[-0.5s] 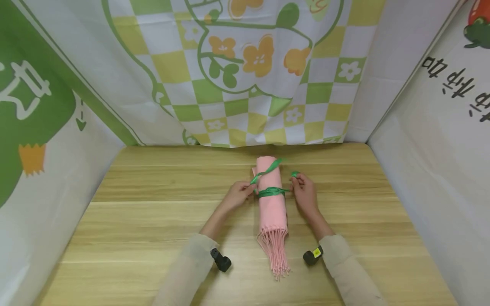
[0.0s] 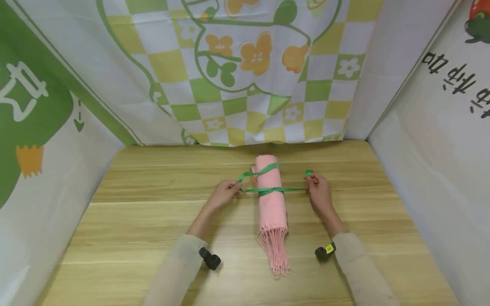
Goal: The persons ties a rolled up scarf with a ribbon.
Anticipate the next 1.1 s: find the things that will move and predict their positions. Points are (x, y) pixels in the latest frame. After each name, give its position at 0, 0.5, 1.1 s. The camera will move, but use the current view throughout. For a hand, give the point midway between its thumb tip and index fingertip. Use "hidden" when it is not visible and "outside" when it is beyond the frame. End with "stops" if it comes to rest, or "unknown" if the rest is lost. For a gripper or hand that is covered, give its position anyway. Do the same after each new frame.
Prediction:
left hand: (237, 187) (231, 186) (210, 172)
right hand: (297, 177) (310, 180) (332, 173)

